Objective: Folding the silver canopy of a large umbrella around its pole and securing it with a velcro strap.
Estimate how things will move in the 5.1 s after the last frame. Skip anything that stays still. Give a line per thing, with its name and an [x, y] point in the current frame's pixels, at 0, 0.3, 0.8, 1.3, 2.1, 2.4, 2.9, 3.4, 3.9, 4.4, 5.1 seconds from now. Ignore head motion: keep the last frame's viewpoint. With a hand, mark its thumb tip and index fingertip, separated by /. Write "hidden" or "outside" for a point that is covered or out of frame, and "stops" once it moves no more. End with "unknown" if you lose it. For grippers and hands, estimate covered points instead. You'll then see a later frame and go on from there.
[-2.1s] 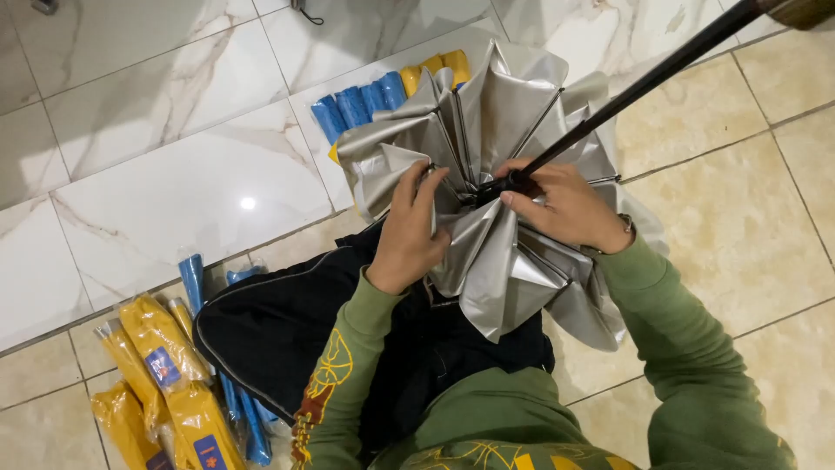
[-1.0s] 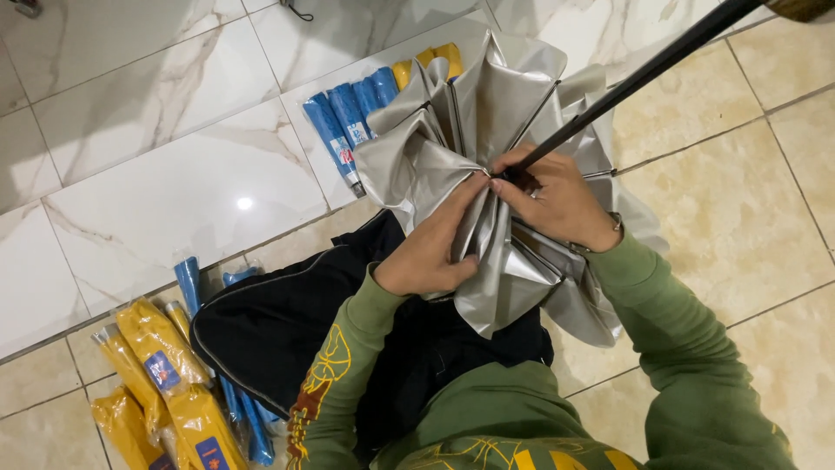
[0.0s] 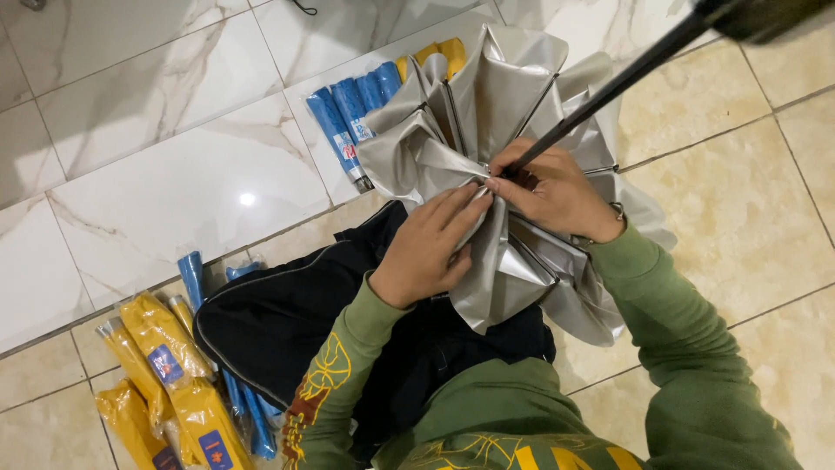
left hand: [467, 241]/[494, 194] [443, 232]/[431, 239] [452, 237]/[426, 245] [472, 237]/[456, 251] [501, 292]/[500, 298] [515, 234]/[500, 181] [547, 247]/[514, 186] [432, 188]/[422, 173] [439, 206]/[440, 146] [461, 252]/[469, 168] [471, 258]/[457, 246]
right hand: [488, 177]/[490, 171] [489, 167]/[493, 163] [498, 158]/[499, 152] [498, 157]/[499, 152] [510, 159]/[510, 153] [512, 179]/[514, 174] [509, 180]/[511, 165] [508, 193]/[513, 174] [504, 196]/[504, 178] [497, 186]/[496, 159] [491, 168]/[497, 159]

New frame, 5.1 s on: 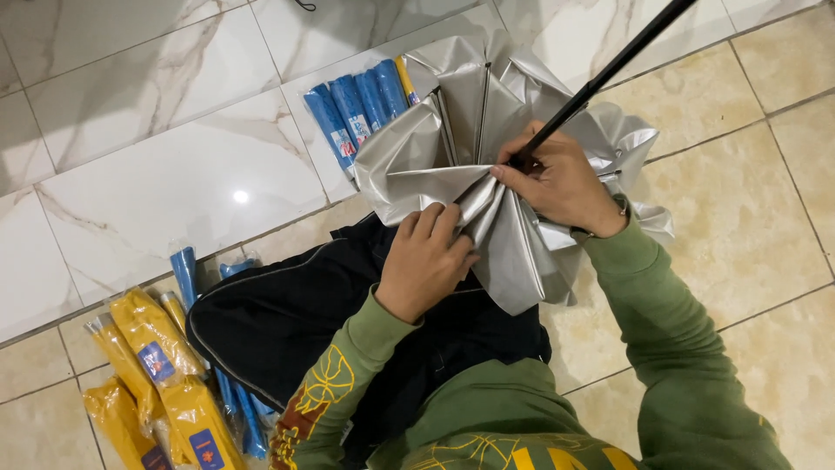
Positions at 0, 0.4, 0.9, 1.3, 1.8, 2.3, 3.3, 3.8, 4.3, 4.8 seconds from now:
left hand: [472, 257]/[458, 244] [463, 245]/[460, 252] [435, 270]/[442, 266] [434, 237]/[431, 249] [443, 260]/[452, 258] [421, 261]/[426, 244] [382, 271]/[383, 269] [487, 275]/[466, 256] [498, 263]/[486, 236] [546, 254]/[496, 195]
right hand: [494, 166]/[500, 157] [498, 157]/[505, 147] [505, 146]/[513, 139] [498, 156]/[505, 146] [493, 159]/[500, 149] [512, 141]/[517, 136] [505, 138]/[509, 136] [488, 154]/[494, 148] [510, 182]/[515, 173] [509, 198]/[508, 182]

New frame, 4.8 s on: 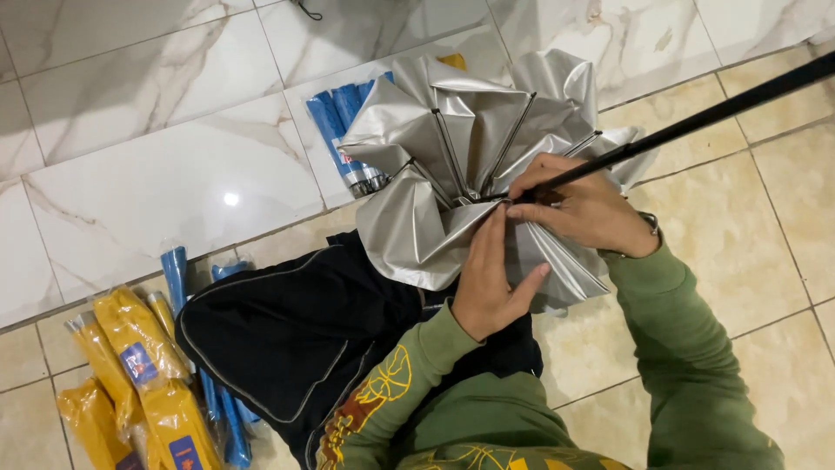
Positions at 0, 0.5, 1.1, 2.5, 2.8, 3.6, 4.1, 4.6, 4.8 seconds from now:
left hand: [544, 267]/[498, 207] [565, 298]/[542, 230] [463, 221]/[439, 179] [486, 282]/[469, 297] [494, 297]/[489, 308] [524, 317]/[495, 231] [543, 292]/[497, 215] [565, 297]/[515, 220] [574, 296]/[521, 221]
right hand: [511, 211]/[510, 196] [526, 205]/[527, 187] [521, 197]/[531, 180] [518, 188]/[523, 180] [515, 188]/[520, 181] [515, 191]/[518, 179] [506, 201]/[509, 192] [510, 208]/[513, 184] [505, 209]/[513, 188]

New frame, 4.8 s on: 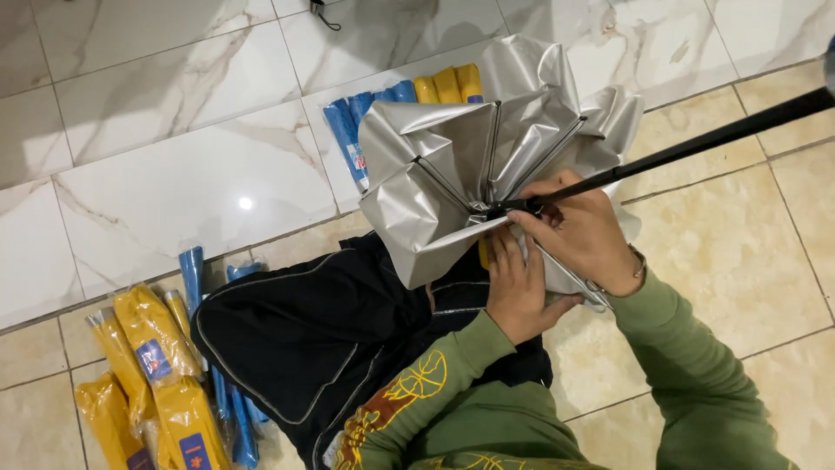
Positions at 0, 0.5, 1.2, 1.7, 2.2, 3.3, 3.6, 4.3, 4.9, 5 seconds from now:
silver umbrella with black pole: [501, 191] [505, 200] [515, 198] [517, 195] [510, 196] [517, 202] [515, 203] [534, 201] [528, 198] [526, 198]
left hand: [584, 303]/[533, 227] [450, 241]/[427, 197] [505, 272]/[499, 193] [512, 289]/[519, 210] [529, 325]/[506, 309] [463, 196]/[432, 145] [487, 197]/[450, 134] [496, 252]/[524, 185] [521, 269]/[507, 237] [508, 266]/[484, 242]
right hand: [516, 214]/[524, 194] [541, 218]/[544, 197] [520, 224]/[522, 198] [519, 210]/[518, 198] [514, 209]/[517, 197] [539, 227]/[530, 214] [536, 233]/[526, 220] [534, 214]/[541, 193] [527, 209]/[528, 198] [526, 208]/[525, 198]

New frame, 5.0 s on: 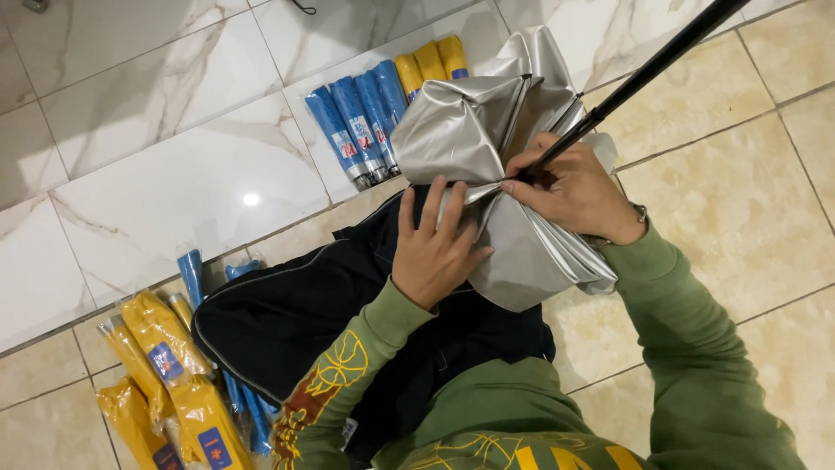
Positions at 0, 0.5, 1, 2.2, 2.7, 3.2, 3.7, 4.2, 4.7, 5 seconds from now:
silver umbrella with black pole: [506, 175] [513, 174] [512, 174] [505, 175] [498, 175] [497, 170] [492, 170] [475, 186] [492, 189] [497, 186]
left hand: [495, 246]/[468, 224] [442, 240]/[434, 242] [451, 254]/[441, 262] [507, 224]/[485, 175] [521, 239]/[490, 184] [531, 246]/[497, 184] [539, 264]/[501, 193] [426, 173]/[399, 134] [462, 213]/[472, 148] [480, 229]/[499, 163]
right hand: [506, 185]/[505, 174] [518, 172]/[521, 162] [514, 174]/[515, 162] [503, 197]/[500, 167] [506, 203]/[503, 170] [507, 194]/[513, 167] [503, 191]/[514, 178] [512, 202]/[514, 181] [511, 199]/[509, 166] [504, 194]/[503, 166]

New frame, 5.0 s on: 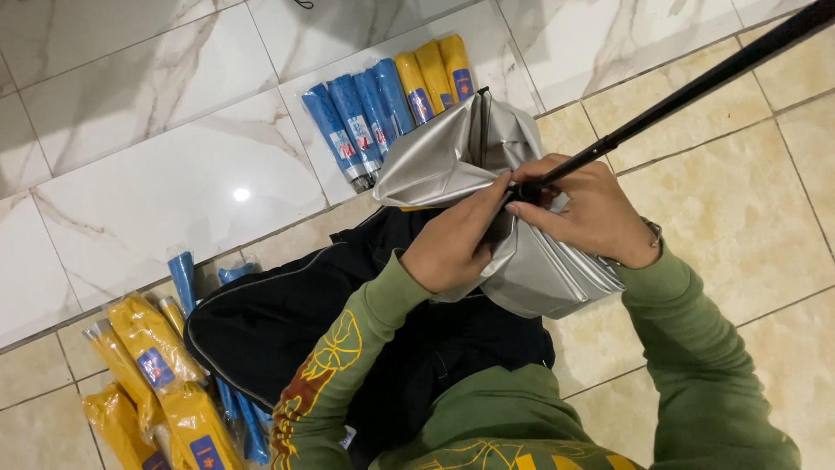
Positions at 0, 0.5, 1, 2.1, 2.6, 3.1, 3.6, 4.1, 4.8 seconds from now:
left hand: [486, 239]/[508, 173] [505, 256]/[523, 208] [455, 237]/[437, 244] [433, 266]/[442, 257] [450, 262]/[448, 239] [542, 284]/[509, 213] [573, 291]/[516, 216] [596, 283]/[520, 219] [458, 193]/[419, 142]
right hand: [513, 204]/[513, 176] [511, 198]/[513, 185] [510, 190]/[516, 181] [514, 188]/[517, 182] [520, 194]/[525, 188] [517, 217]/[519, 194] [530, 223]/[536, 193] [525, 218]/[538, 195] [519, 221]/[515, 197]

